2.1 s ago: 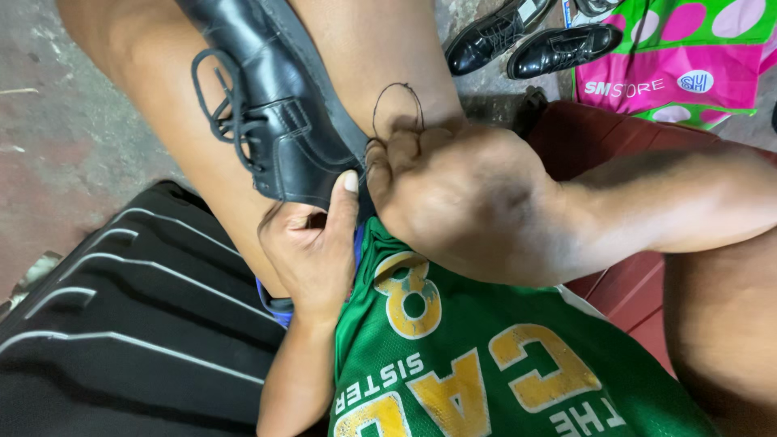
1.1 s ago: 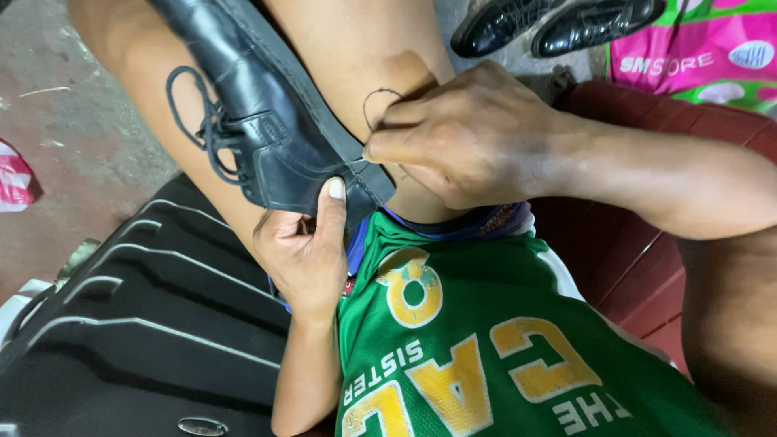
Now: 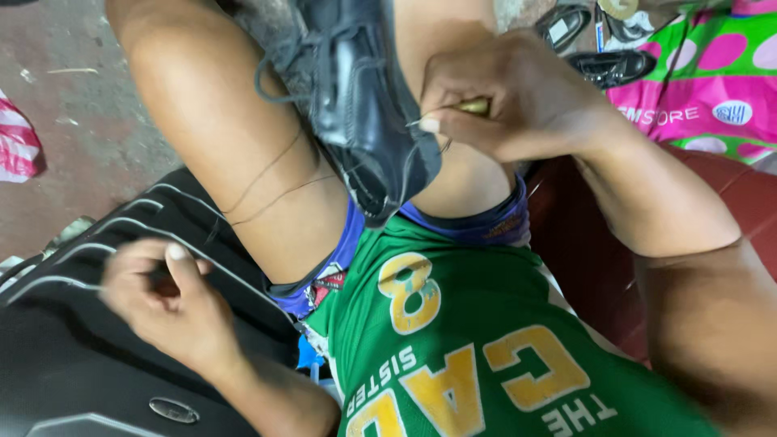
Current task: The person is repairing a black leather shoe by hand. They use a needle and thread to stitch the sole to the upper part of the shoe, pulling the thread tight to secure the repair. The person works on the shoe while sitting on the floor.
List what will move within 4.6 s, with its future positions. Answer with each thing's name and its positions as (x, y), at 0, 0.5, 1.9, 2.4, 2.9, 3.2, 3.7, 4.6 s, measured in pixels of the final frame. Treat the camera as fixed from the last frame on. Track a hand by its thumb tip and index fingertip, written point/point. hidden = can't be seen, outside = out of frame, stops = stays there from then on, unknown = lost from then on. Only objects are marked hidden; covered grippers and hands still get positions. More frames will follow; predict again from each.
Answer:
black leather lace-up shoe: (354, 75) (350, 61) (308, 65) (314, 62) (309, 61) (306, 64) (311, 63) (306, 70)
brass-handled stitching awl: (461, 109) (454, 112) hidden hidden (436, 112) (409, 132) (420, 108) hidden
thin black thread: (257, 188) (263, 174) (400, 79) (413, 79) (421, 70) (410, 76) (393, 60) (256, 184)
left hand: (166, 239)/(160, 247) (366, 165)/(357, 162) (347, 180)/(352, 194) (345, 179)/(356, 187) (348, 179)/(351, 193) (337, 186)/(345, 192) (332, 181)/(346, 171) (335, 177)/(342, 187)
right hand: (431, 120)/(440, 120) (430, 129)/(437, 119) (422, 159)/(405, 133) (414, 150)/(439, 108) (413, 135)/(469, 94) (418, 147)/(448, 118) (391, 134)/(367, 114) (391, 158)/(385, 119)

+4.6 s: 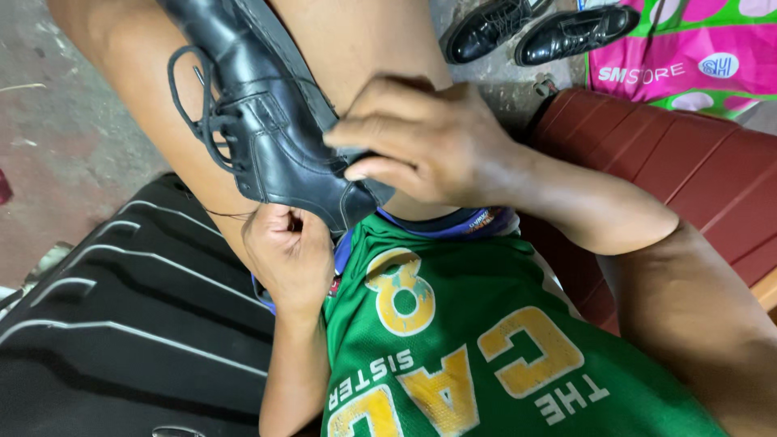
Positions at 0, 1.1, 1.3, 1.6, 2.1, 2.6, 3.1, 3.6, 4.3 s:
brass-handled stitching awl: hidden (411, 102) (431, 111) (412, 123) (383, 142) hidden hidden hidden hidden
thin black thread: (225, 214) (357, 167) (345, 135) (330, 114) stops
left hand: (310, 195)/(318, 205) (308, 193)/(317, 192) (309, 198)/(318, 192) (303, 203)/(308, 217) (215, 235)/(227, 230) (332, 189)/(327, 179) (342, 187)/(332, 219) (339, 187)/(333, 204) (342, 188)/(335, 186)
right hand: (362, 179)/(353, 141) (366, 124)/(383, 118) (373, 144)/(380, 109) (354, 215)/(357, 136) (402, 158)/(386, 133) (399, 182)/(357, 149) (392, 176)/(388, 147) (402, 173)/(369, 152) (373, 171)/(367, 153)

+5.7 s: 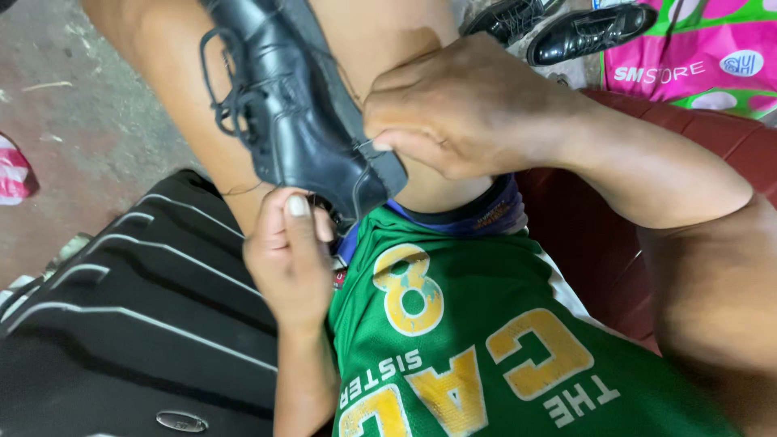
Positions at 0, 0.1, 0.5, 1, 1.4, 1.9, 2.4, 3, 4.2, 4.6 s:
black leather lace-up shoe: (294, 87) (291, 87) (284, 88) (276, 85) (285, 94) (267, 91) (276, 75) (267, 80) (267, 82) (269, 86)
brass-handled stitching awl: (369, 143) (369, 145) (378, 137) (389, 127) (397, 120) (426, 129) (418, 144) (409, 161) (384, 195) (388, 183)
thin black thread: (345, 83) (345, 85) (333, 82) (235, 184) (231, 192) (356, 122) (334, 75) hidden (242, 178) (232, 186)
left hand: (297, 197)/(316, 193) (305, 187)/(323, 188) (322, 186)/(330, 192) (316, 185)/(326, 181) (325, 184)/(331, 189) (299, 206)/(274, 199) (332, 169)/(315, 168) (291, 182)/(265, 154) (396, 184)/(316, 104) (391, 182)/(288, 99)
right hand: (386, 150)/(393, 139) (384, 156)/(397, 137) (405, 173)/(387, 150) (380, 152)/(386, 133) (391, 161)/(444, 93) (410, 154)/(456, 115) (393, 199)/(370, 152) (415, 162)/(376, 121) (377, 183)/(374, 149) (473, 93)/(457, 59)

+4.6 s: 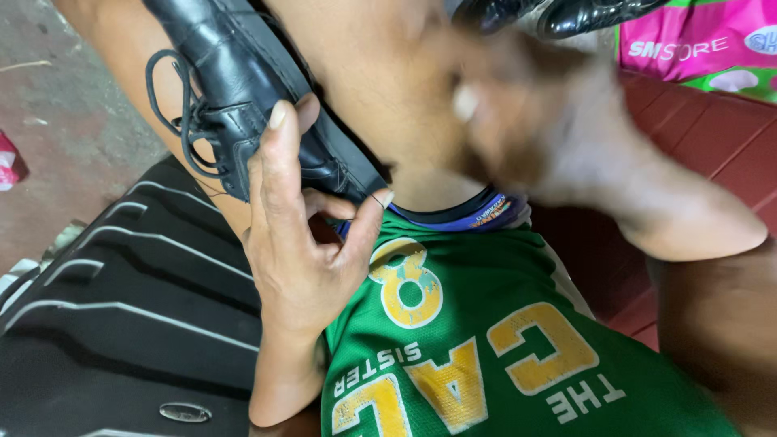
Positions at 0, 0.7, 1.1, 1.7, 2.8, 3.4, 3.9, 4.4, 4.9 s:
black leather lace-up shoe: (249, 95) (267, 91) (264, 87) (260, 94) (265, 109) (274, 110) (252, 106) (258, 106) (271, 97)
brass-handled stitching awl: (382, 188) (387, 169) (364, 159) (389, 156) (415, 153) (335, 187) (487, 47) hidden hidden
thin black thread: (218, 194) (226, 182) (262, 210) (231, 208) (364, 165) (225, 204) (405, 114) (358, 116) (351, 111)
left hand: (385, 188)/(270, 108) (311, 199)/(311, 190) (232, 228)/(238, 246) (304, 198)/(295, 209) (318, 197)/(318, 186) (333, 207)/(329, 208) (315, 186)/(311, 169) (318, 177)/(311, 161) (328, 173)/(330, 170)
right hand: (471, 91)/(454, 56) (365, 231)/(348, 132) (337, 205)/(320, 125) (411, 190)/(360, 106) (408, 165)/(425, 159) (320, 184)/(340, 178) (459, 69)/(446, 65) (397, 182)/(354, 145) (378, 187)/(378, 154)

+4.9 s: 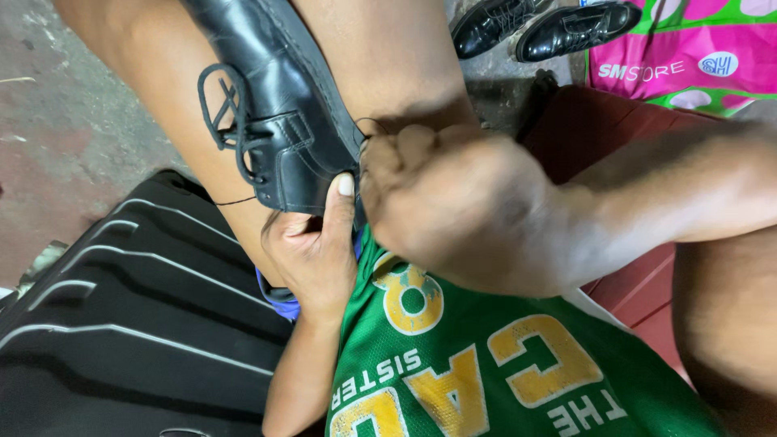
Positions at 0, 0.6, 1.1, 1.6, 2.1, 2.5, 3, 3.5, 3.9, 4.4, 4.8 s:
black leather lace-up shoe: (289, 103) (280, 106) (289, 101) (290, 90) (292, 114) (296, 116) (297, 117) (307, 106) (292, 108) (286, 98) (290, 98)
brass-handled stitching awl: hidden hidden (376, 153) (387, 152) (397, 151) (422, 143) (368, 165) hidden hidden hidden (387, 140)
thin black thread: (367, 120) (367, 120) (367, 120) (367, 120) (259, 260) (245, 213) (243, 225) (246, 221) (283, 191) (332, 152) (373, 119)
left hand: (343, 180)/(344, 177) (333, 179)/(335, 183) (338, 183)/(333, 173) (337, 171)/(330, 164) (191, 258)/(185, 257) (291, 248)/(284, 245) (308, 205)/(331, 211) (317, 216)/(333, 231) (318, 209)/(333, 220) (323, 200)/(334, 213) (321, 201)/(330, 211)
right hand: (402, 195)/(402, 163) (423, 180)/(385, 150) (416, 164)/(393, 142) (380, 156)/(368, 140) (387, 157)/(396, 148) (400, 151)/(406, 147) (389, 172)/(397, 155) (416, 167)/(407, 156) (413, 176)/(395, 159) (396, 175)/(398, 157) (389, 165)/(440, 122)

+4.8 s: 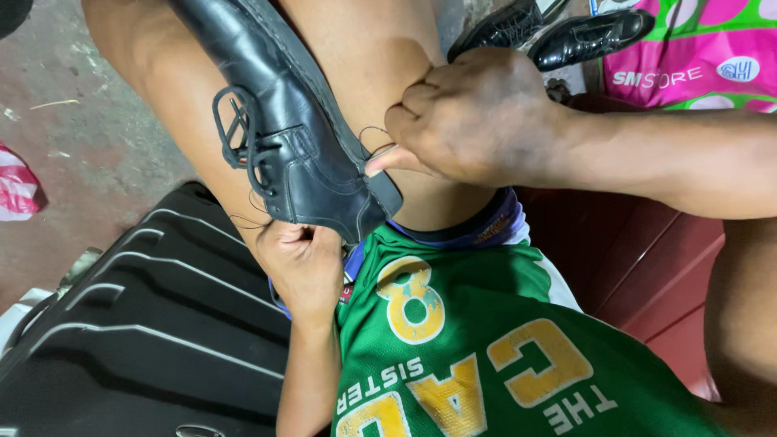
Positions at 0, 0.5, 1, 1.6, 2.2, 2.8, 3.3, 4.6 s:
black leather lace-up shoe: (289, 115) (275, 122) (276, 122) (276, 124) (286, 127) (279, 133) (256, 137) (277, 128)
brass-handled stitching awl: (384, 148) (380, 148) (376, 148) (406, 150) (395, 163) (385, 174) hidden hidden
thin black thread: (370, 129) (353, 134) (353, 126) (371, 130) (260, 227) (322, 178) (363, 146) (330, 102)
left hand: (328, 207)/(336, 217) (323, 206)/(331, 214) (326, 204)/(332, 216) (294, 240)/(268, 230) (328, 215)/(330, 217) (311, 224)/(286, 214) (247, 253)/(250, 295) (333, 205)/(329, 243)
right hand: (387, 172)/(434, 129) (408, 174)/(382, 150) (381, 175)/(422, 126) (406, 175)/(432, 137) (370, 244)/(348, 136) (389, 168)/(363, 127) (453, 137)/(454, 87) (391, 180)/(355, 164)

